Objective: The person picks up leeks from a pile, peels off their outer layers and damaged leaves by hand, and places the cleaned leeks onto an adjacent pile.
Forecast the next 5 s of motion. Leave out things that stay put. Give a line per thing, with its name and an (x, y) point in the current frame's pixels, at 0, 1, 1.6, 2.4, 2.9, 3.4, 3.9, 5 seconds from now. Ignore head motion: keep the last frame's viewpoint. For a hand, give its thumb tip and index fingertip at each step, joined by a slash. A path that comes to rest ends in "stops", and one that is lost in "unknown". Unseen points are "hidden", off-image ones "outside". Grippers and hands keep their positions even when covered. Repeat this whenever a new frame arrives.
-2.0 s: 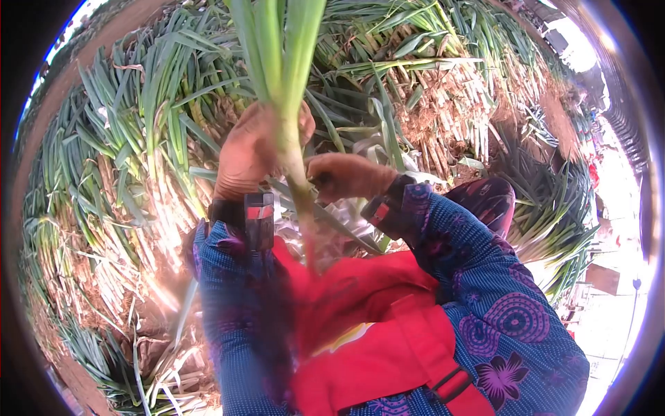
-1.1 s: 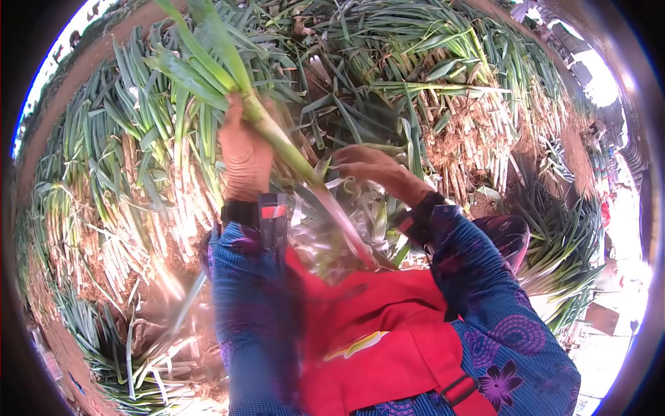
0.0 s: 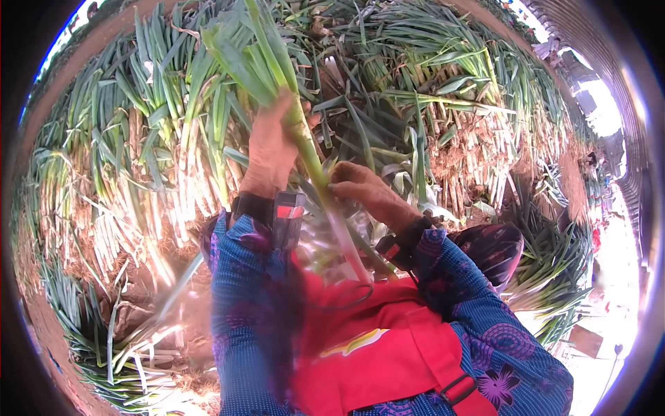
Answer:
leek with green leaves: (310, 158) (302, 152) (279, 148) (274, 150) (259, 170) (270, 178) (266, 159) (315, 141)
left hand: (285, 92)/(289, 89) (297, 103)/(294, 98) (203, 94)/(211, 96) (155, 138)/(167, 135) (152, 138)/(162, 137) (162, 155)/(159, 150) (166, 137)/(176, 132) (199, 112)/(222, 102)
right hand: (334, 190)/(329, 184) (319, 211)/(319, 203) (356, 187)/(357, 175) (514, 192)/(510, 188) (401, 176)/(381, 168) (420, 187)/(393, 194) (439, 174)/(435, 163) (447, 251)/(431, 238)

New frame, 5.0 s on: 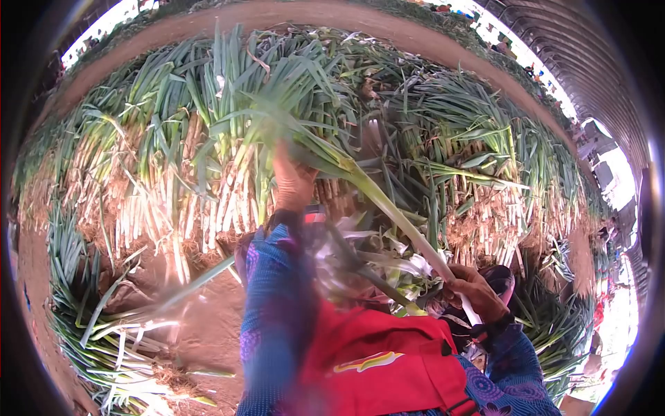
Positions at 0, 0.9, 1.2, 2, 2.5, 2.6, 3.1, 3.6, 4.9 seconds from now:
leek with green leaves: (366, 185) (403, 234) (411, 242) (583, 312) hidden hidden hidden hidden hidden
left hand: (279, 138)/(295, 136) (291, 154)/(294, 158) (288, 156)/(285, 166) (459, 211)/(452, 211) (448, 217)/(443, 215) (436, 216)/(431, 214) (357, 159)/(357, 158) (340, 134)/(339, 133) (328, 137)/(329, 138)
right hand: (451, 284)/(439, 276) (487, 311)/(485, 294) (498, 316)/(499, 298) (558, 347)/(558, 345) (532, 322)/(531, 321) (528, 300)/(527, 296) (491, 206)/(483, 203) (370, 192)/(365, 192) (355, 190)/(349, 190)

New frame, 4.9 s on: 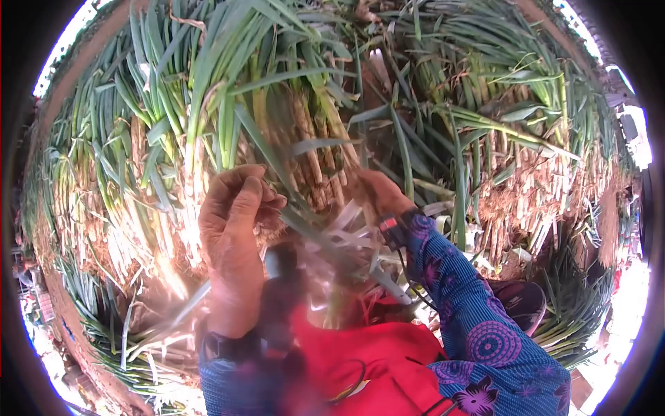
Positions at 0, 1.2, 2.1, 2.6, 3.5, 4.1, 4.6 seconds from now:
leek with green leaves: (338, 130) (438, 238) (507, 240) (407, 188) (403, 267) (397, 293) (370, 254)
left hand: (249, 181)/(258, 171) (442, 204)/(426, 187) (526, 299)/(533, 255) (413, 272)/(412, 217) (414, 270)/(407, 244) (400, 300)/(415, 254) (397, 263)/(379, 214)
right hand: (354, 180)/(346, 178) (472, 357)/(464, 340) (498, 344)/(495, 334) (444, 286)/(442, 266) (406, 268)/(407, 246) (416, 302)/(396, 263) (404, 291)/(394, 271)

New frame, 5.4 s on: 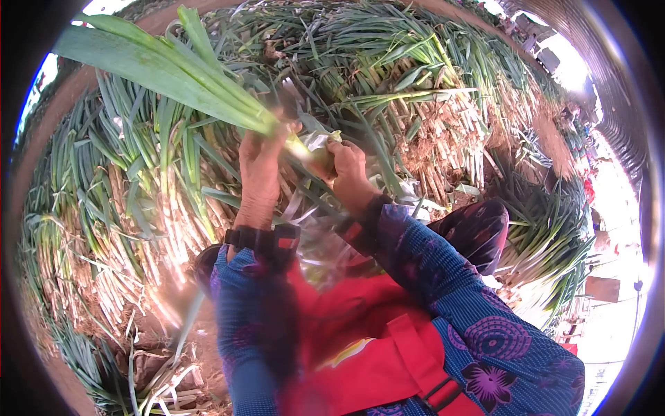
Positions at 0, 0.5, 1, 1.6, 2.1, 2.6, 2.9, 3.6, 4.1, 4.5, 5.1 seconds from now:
leek with green leaves: (291, 144) (258, 157) (249, 164) (203, 210) (214, 177) (221, 179) (221, 184) (231, 180) (225, 183) (218, 187) (228, 197)
left hand: (280, 123)/(281, 112) (199, 128)/(222, 127) (163, 149)/(184, 146) (104, 213)/(117, 208) (155, 151)/(174, 145) (170, 150)/(180, 152) (170, 155)/(177, 156) (140, 189)/(148, 190) (126, 193)/(134, 191) (132, 179)/(138, 164) (126, 182)/(135, 180)
right hand: (330, 141)/(323, 140) (345, 152)/(330, 151) (375, 149)/(367, 150) (497, 156)/(497, 149) (300, 187)/(297, 173) (293, 212)/(299, 202) (296, 215)/(300, 205) (411, 127)/(407, 128) (428, 144)/(424, 138) (324, 190)/(317, 181) (335, 192)/(325, 194)

